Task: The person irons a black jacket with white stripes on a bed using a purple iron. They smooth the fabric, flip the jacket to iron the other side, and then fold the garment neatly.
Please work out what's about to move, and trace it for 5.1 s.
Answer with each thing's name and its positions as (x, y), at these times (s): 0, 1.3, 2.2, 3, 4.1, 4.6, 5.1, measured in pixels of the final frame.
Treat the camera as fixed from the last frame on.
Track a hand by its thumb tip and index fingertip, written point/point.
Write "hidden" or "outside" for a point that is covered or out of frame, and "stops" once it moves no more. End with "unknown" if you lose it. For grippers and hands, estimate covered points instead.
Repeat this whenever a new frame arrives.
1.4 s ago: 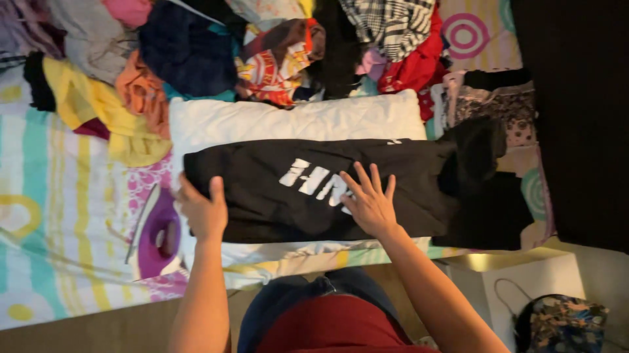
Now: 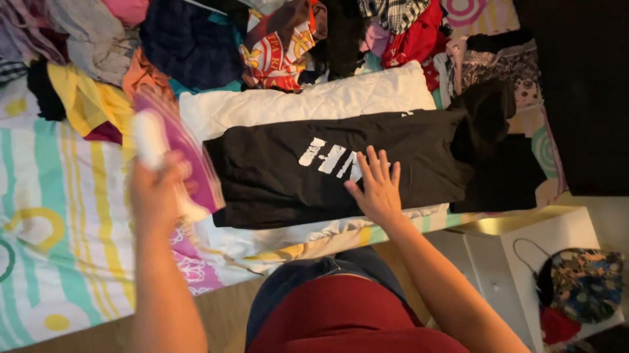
purple and white iron: (177, 157) (349, 149) (288, 146) (173, 218) (184, 225) stops
left hand: (180, 166)/(173, 155) (378, 158)/(357, 146) (315, 135)/(292, 140) (174, 208)/(153, 214) (243, 166)/(207, 155) (247, 172)/(231, 171) (313, 162)/(298, 125)
right hand: (349, 185)/(360, 155) (382, 170)/(414, 133) (382, 169)/(401, 129) (339, 188)/(340, 159) (296, 191)/(287, 160) (347, 185)/(350, 155) (433, 161)/(448, 138)

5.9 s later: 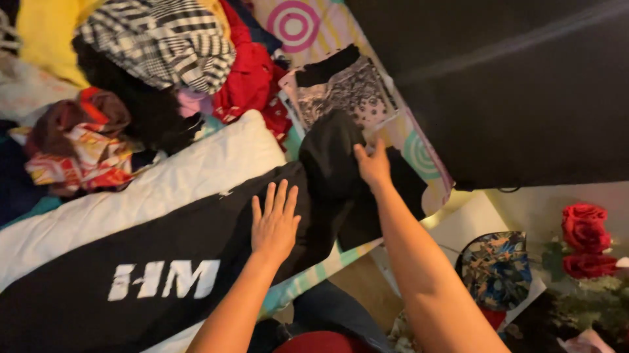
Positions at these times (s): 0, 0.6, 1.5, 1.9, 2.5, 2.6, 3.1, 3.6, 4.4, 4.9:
black jacket with white lettering and zipper: (192, 257) (212, 265) (178, 269) (171, 268) (171, 270) (172, 268) (179, 266) (176, 274) (173, 273) (164, 281)
left hand: (299, 219)/(294, 188) (303, 213)/(302, 188) (247, 219)/(284, 210) (232, 251)/(235, 228) (210, 239)/(208, 232) (207, 241)/(205, 234) (205, 248)/(203, 242) (227, 293)/(226, 275) (218, 261)/(203, 248) (211, 244)/(187, 218)
right hand: (359, 147)/(377, 136) (410, 138)/(413, 140) (310, 244)/(306, 222) (292, 277)/(284, 270) (270, 236)/(269, 224) (265, 241)/(268, 230) (238, 263)/(243, 256) (249, 280)/(249, 268) (305, 221)/(311, 217) (233, 241)/(229, 213)

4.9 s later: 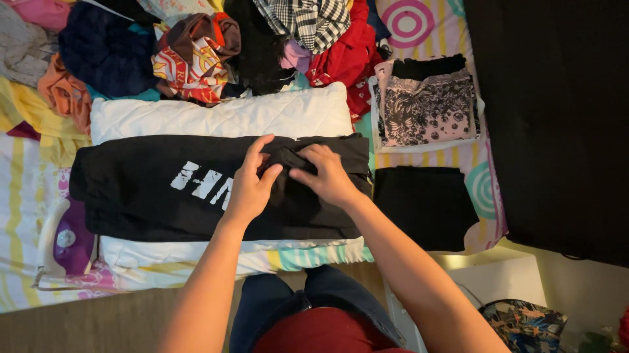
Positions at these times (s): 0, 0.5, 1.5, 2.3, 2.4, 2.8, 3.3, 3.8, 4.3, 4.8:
black jacket with white lettering and zipper: (222, 188) (221, 186) (210, 187) (215, 188) (218, 189) (222, 182) (134, 186) (126, 192) (135, 178) (115, 193)
left hand: (281, 169)/(271, 138) (260, 175)/(254, 170) (309, 195)/(290, 161) (311, 193)/(286, 157) (310, 194)/(286, 158) (290, 193)/(273, 165) (168, 204)/(186, 190) (90, 223)/(95, 206) (113, 217)/(109, 204) (60, 222)/(55, 218)
right hand: (295, 176)/(301, 151) (290, 179)/(299, 168) (355, 146)/(357, 145) (371, 177)/(368, 179) (368, 184)/(368, 185) (349, 173)/(346, 165) (101, 181)/(115, 158) (180, 141)/(177, 118) (144, 133)/(150, 129) (101, 150)/(105, 147)

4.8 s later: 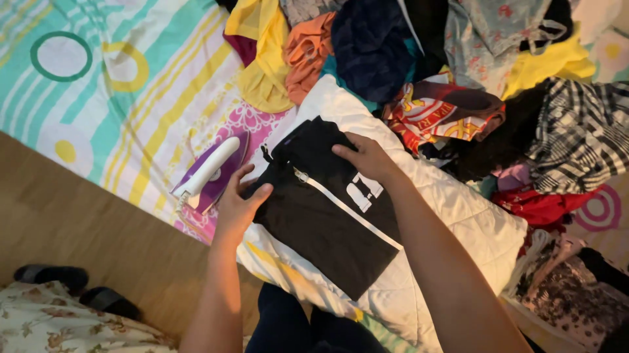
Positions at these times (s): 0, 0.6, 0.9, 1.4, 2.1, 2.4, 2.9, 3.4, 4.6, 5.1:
purple and white iron: (212, 174) (212, 174) (212, 174) (212, 174) (212, 174) (212, 174) (212, 174) (243, 163) (354, 254) (343, 237)
black jacket with white lettering and zipper: (329, 204) (331, 208) (328, 206) (323, 200) (381, 203) (389, 209) (391, 243) stops
left hand: (270, 187)/(254, 167) (309, 149)/(287, 160) (285, 148)/(274, 157) (241, 211)/(247, 210) (357, 176)/(334, 151) (342, 203)/(327, 172) (272, 194)/(272, 166) (247, 170)/(243, 141) (358, 257)/(369, 248) (345, 228)/(356, 218)
right hand: (335, 151)/(332, 144) (336, 148)/(337, 143) (342, 161)/(349, 134) (358, 178)/(370, 155) (410, 229)/(400, 229) (409, 238)/(406, 238) (369, 242)/(384, 225) (401, 262)/(427, 251) (387, 262)/(390, 269) (365, 295)/(377, 282)

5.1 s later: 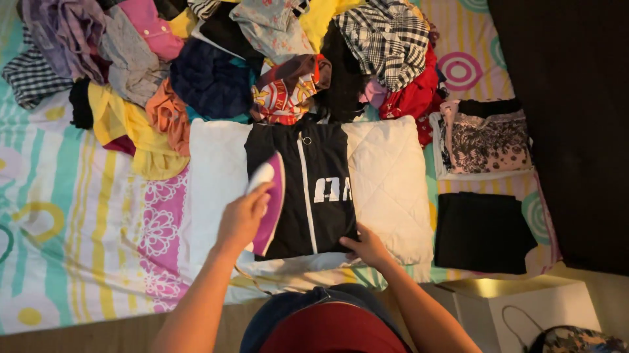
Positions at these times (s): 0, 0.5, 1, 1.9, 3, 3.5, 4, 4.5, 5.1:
purple and white iron: (265, 201) (300, 222) (256, 226) (228, 238) (315, 224) (256, 216) (269, 199) (212, 203) (217, 217)
left hand: (263, 194)/(267, 181) (308, 227)/(315, 217) (286, 240)/(289, 227) (256, 239)/(258, 241) (334, 233)/(336, 216) (260, 212)/(259, 201) (274, 202)/(277, 188) (221, 196)/(215, 182) (227, 211)/(224, 198)
right hand: (342, 237)/(346, 222) (348, 230)/(345, 235) (350, 232)/(351, 229) (349, 237)/(359, 233) (343, 213)/(340, 213) (328, 205)/(328, 203) (325, 185)/(329, 188) (327, 191)/(325, 189) (332, 189)/(333, 187)

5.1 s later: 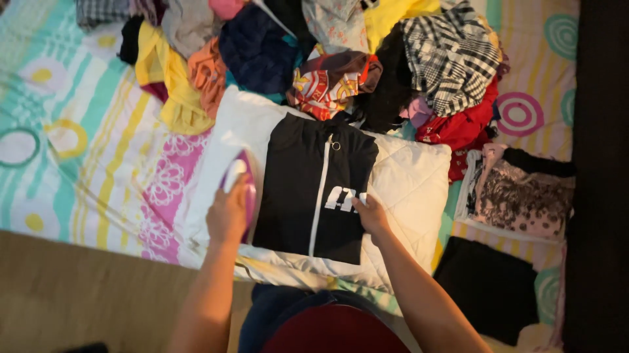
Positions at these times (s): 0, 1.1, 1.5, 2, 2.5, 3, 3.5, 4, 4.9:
purple and white iron: (237, 192) (281, 182) (281, 182) (281, 182) (269, 174) (329, 204) (332, 193) (324, 199) (357, 196)
black jacket with white lettering and zipper: (314, 188) (347, 191) (406, 212) (379, 224) (369, 212) (376, 197) stops
left hand: (248, 189)/(249, 176) (374, 201)/(361, 159) (377, 198)/(388, 173) (334, 210)/(327, 180) (267, 176)/(250, 145) (336, 212)/(339, 188) (333, 193)/(336, 175) (322, 200)/(322, 188) (377, 208)/(385, 191)
right hand: (353, 199)/(355, 196) (346, 242)/(357, 210) (431, 242)/(415, 228) (401, 247)/(410, 240) (390, 224)/(394, 216) (393, 209)/(395, 206) (398, 212)/(388, 212) (395, 216)/(382, 219) (390, 214)/(378, 212)

